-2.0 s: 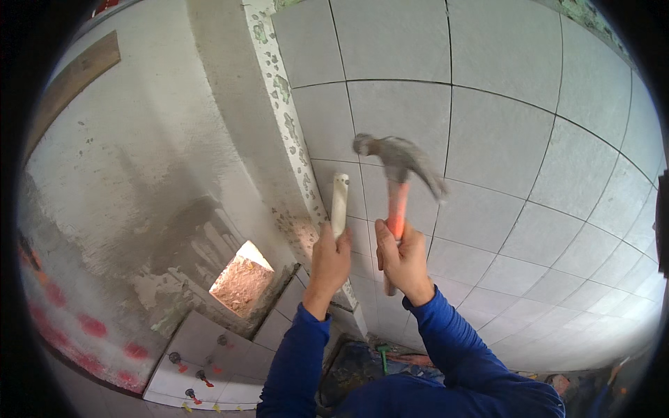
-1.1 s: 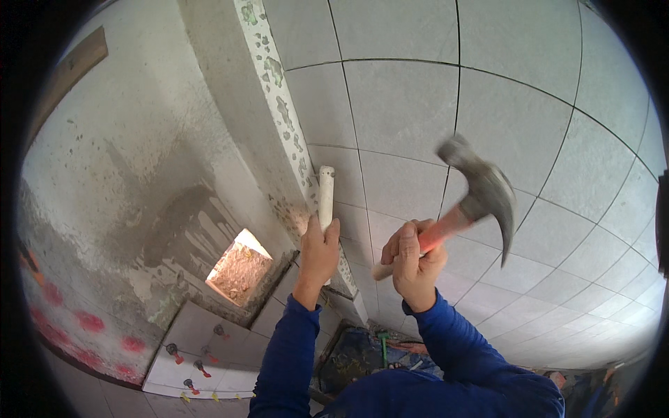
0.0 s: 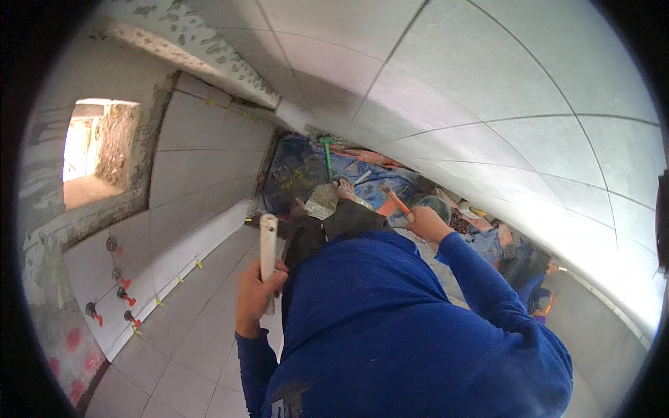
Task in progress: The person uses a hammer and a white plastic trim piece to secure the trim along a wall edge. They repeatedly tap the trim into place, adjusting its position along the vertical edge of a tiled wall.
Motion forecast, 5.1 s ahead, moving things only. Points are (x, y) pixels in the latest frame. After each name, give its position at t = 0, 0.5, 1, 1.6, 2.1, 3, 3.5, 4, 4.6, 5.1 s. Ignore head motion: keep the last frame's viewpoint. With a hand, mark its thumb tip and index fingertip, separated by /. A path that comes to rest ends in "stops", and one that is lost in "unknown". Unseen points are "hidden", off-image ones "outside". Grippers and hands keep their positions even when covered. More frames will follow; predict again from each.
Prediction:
claw hammer with orange and white handle: (398, 203) (387, 202) (334, 215) (317, 203) (317, 97) (234, 24) (260, 1) (312, 56) (93, 233) (109, 135)
white plastic tube with a nail through its end: (268, 257) (193, 184) (257, 227) (239, 239) (183, 76) (143, 39) (156, 14) (198, 83) (125, 70) (120, 72)
left hand: (285, 270)/(281, 268) (230, 194)/(223, 195) (264, 244)/(257, 232) (249, 252)/(244, 248) (194, 95)/(197, 101) (153, 56)/(172, 60) (161, 34)/(173, 34) (200, 101)/(218, 107) (124, 79)/(149, 86) (129, 82)/(143, 85)
right hand: (407, 225)/(410, 217) (398, 226)/(397, 211) (339, 261)/(350, 236) (331, 250)/(342, 227) (286, 170)/(312, 151) (233, 100)/(257, 89) (249, 75)/(263, 74) (273, 129)/(294, 121) (116, 224)/(119, 182) (142, 156)/(165, 122)

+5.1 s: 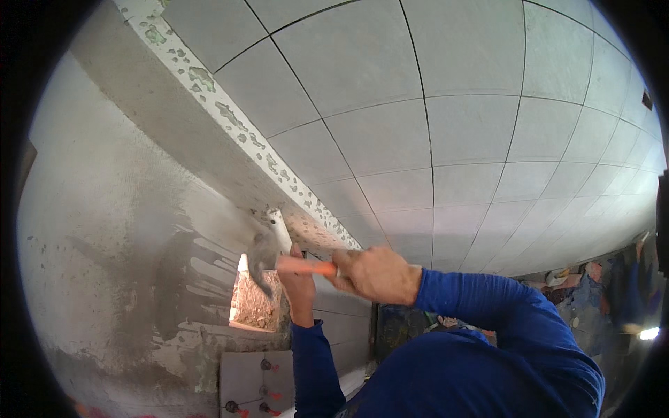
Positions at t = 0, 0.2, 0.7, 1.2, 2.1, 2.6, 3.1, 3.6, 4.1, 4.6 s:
claw hammer with orange and white handle: (308, 268) (323, 253) (310, 248) (312, 277) (315, 233) (313, 281) (296, 269) (382, 256) (362, 278) (275, 245)
white plastic tube with a nail through its end: (284, 240) (288, 235) (276, 227) (280, 238) (277, 215) (284, 230) (277, 229) (324, 289) (295, 267) (264, 225)
left hand: (298, 247)/(300, 252) (297, 248)/(300, 256) (296, 239)/(292, 244) (293, 243)/(287, 246) (293, 233)/(285, 231) (297, 233)/(295, 230) (289, 230)/(293, 234) (335, 293)/(332, 296) (304, 278)/(310, 273) (278, 237)/(283, 239)
right hand: (335, 278)/(345, 261) (338, 277)/(347, 259) (333, 271)/(345, 253) (335, 282)/(342, 262) (336, 249)/(350, 235) (325, 273)/(337, 251) (318, 272)/(329, 251) (378, 281)/(385, 284) (372, 308)/(382, 294) (305, 284)/(313, 252)

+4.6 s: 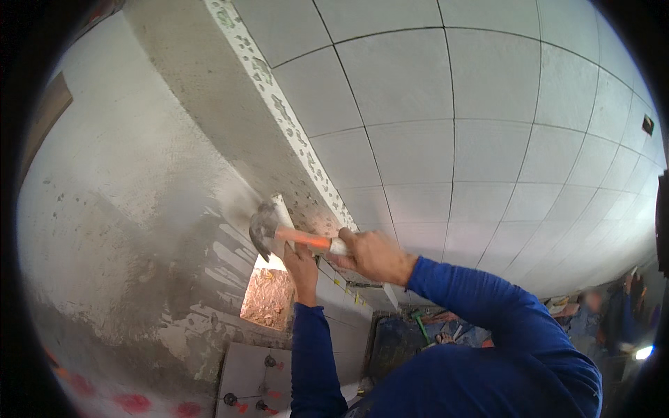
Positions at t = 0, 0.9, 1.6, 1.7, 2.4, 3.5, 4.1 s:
claw hammer with orange and white handle: (303, 238) (266, 308) (297, 231) (291, 233) (293, 227) (232, 307) (268, 242)
white plastic tube with a nail through its end: (286, 223) (277, 228) (276, 238) (272, 239) (271, 237) (251, 212) (252, 213)
left hand: (300, 236)/(303, 239) (281, 234)/(290, 247) (282, 235)/(285, 240) (278, 237)/(282, 241) (279, 232)/(280, 239) (261, 216)/(265, 225) (274, 220)/(267, 221)
right hand: (328, 278)/(338, 249) (316, 313)/(318, 283) (316, 256)/(335, 241) (315, 256)/(334, 241) (309, 263)/(322, 242) (282, 284)/(292, 250) (301, 264)/(317, 239)

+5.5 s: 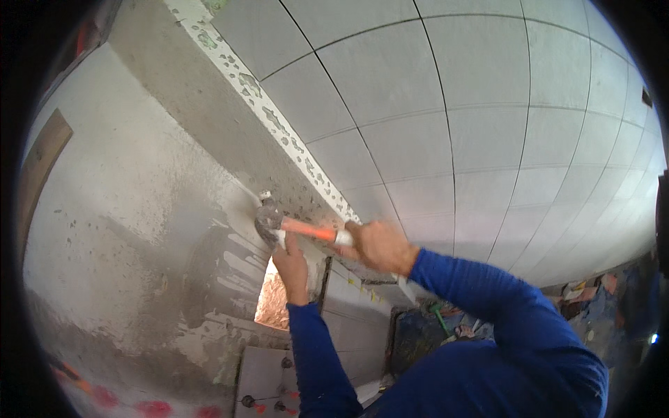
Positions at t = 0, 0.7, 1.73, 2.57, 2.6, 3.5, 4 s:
claw hammer with orange and white handle: (309, 230) (329, 227) (367, 207) (289, 216) (291, 212) (249, 194) (238, 190)
white plastic tube with a nail through its end: (280, 236) (293, 233) (322, 210) (297, 220) (297, 220) (280, 214) (270, 208)
left hand: (294, 233)/(292, 238) (304, 230)/(297, 234) (327, 219)/(325, 231) (305, 227)/(311, 231) (304, 227)/(310, 232) (284, 218)/(297, 229) (274, 210)/(292, 227)
right hand: (333, 251)/(355, 236) (351, 267)/(365, 242) (370, 240)/(384, 237) (296, 226)/(316, 215) (299, 223)/(319, 213) (269, 204)/(283, 184) (255, 195)/(270, 171)

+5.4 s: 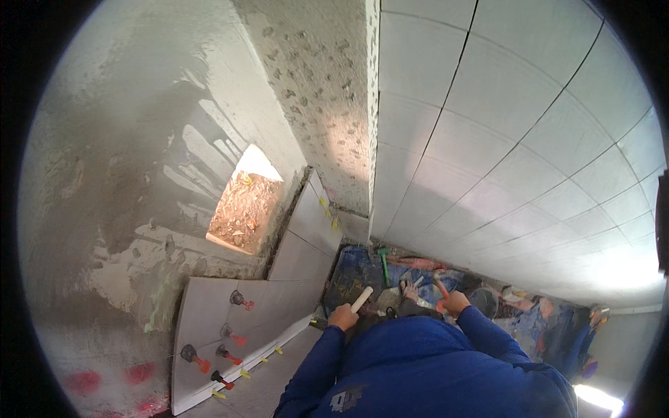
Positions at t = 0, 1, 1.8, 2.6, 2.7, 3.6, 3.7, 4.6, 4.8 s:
claw hammer with orange and white handle: (441, 289) (449, 299) (479, 302) (473, 312) (475, 310) (472, 306) (472, 306) (466, 298) (464, 293)
white plastic tube with a nail through its end: (360, 302) (298, 263) (247, 233) (244, 208) (254, 207) (256, 195) (241, 190) (247, 209) (252, 207)
left hand: (357, 314)/(349, 312) (315, 276)/(304, 270) (251, 230)/(255, 229) (253, 214)/(261, 211) (259, 213)/(264, 210) (256, 199)/(263, 200) (246, 192)/(253, 195) (259, 214)/(263, 214) (259, 211)/(261, 210)
right hand: (445, 306)/(447, 301) (454, 316)/(456, 315) (482, 320)/(487, 316) (471, 321)/(471, 322) (471, 320)/(470, 322) (475, 322)/(478, 322) (473, 322)/(475, 323) (468, 313)/(474, 313) (469, 306)/(473, 305)

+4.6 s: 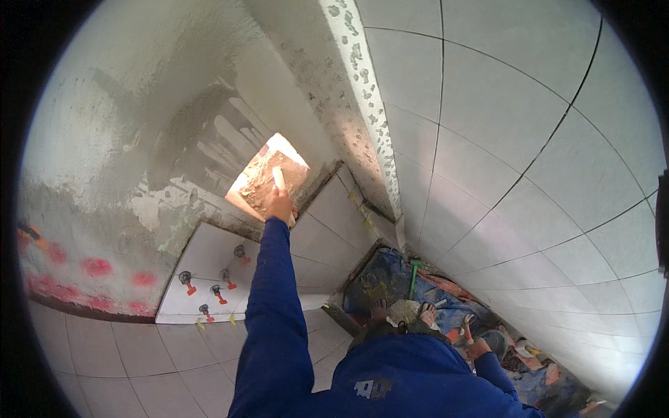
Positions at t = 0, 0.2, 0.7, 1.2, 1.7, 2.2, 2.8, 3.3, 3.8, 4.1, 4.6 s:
claw hammer with orange and white handle: (468, 333) (467, 328) (468, 334) (471, 337) (475, 334) (474, 332) (479, 329) (470, 335) (398, 273) (370, 283) (350, 340)
white plastic tube with a nail through its end: (280, 185) (285, 185) (286, 206) (272, 205) (263, 188) (300, 219) (319, 224) (299, 235) (409, 306) (391, 318) (335, 249)
left hand: (288, 192)/(293, 193) (290, 189)/(293, 189) (286, 201)/(288, 201) (275, 202)/(277, 201) (269, 191)/(273, 190) (302, 215)/(305, 215) (316, 225)/(313, 211) (309, 246)/(310, 233) (408, 296)/(409, 285) (374, 284)/(392, 287) (344, 330)/(350, 330)
right hand: (464, 349)/(471, 352) (466, 342)/(471, 344) (466, 346)/(468, 349) (467, 353)/(467, 355) (469, 351)/(472, 352) (471, 350)/(475, 351) (475, 349)/(480, 347) (464, 348)/(469, 351) (401, 306)/(404, 280) (383, 321)/(381, 302) (339, 263)/(334, 242)

